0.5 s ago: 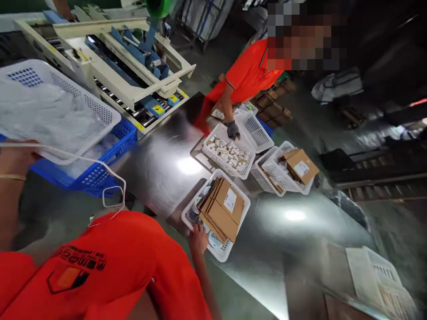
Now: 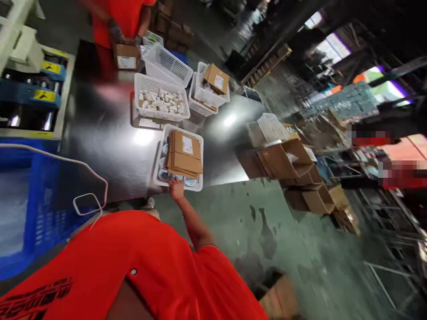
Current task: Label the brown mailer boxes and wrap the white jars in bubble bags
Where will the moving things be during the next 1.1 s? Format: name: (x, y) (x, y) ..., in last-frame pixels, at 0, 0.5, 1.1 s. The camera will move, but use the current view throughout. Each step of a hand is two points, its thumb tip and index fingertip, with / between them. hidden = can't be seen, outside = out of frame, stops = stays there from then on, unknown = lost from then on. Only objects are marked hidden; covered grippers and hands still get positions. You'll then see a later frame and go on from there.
stack of flat brown mailer boxes: (185, 154) (177, 158) (176, 148)
right hand: (170, 185)/(167, 185) (193, 166)/(194, 163) (189, 162)/(191, 155)

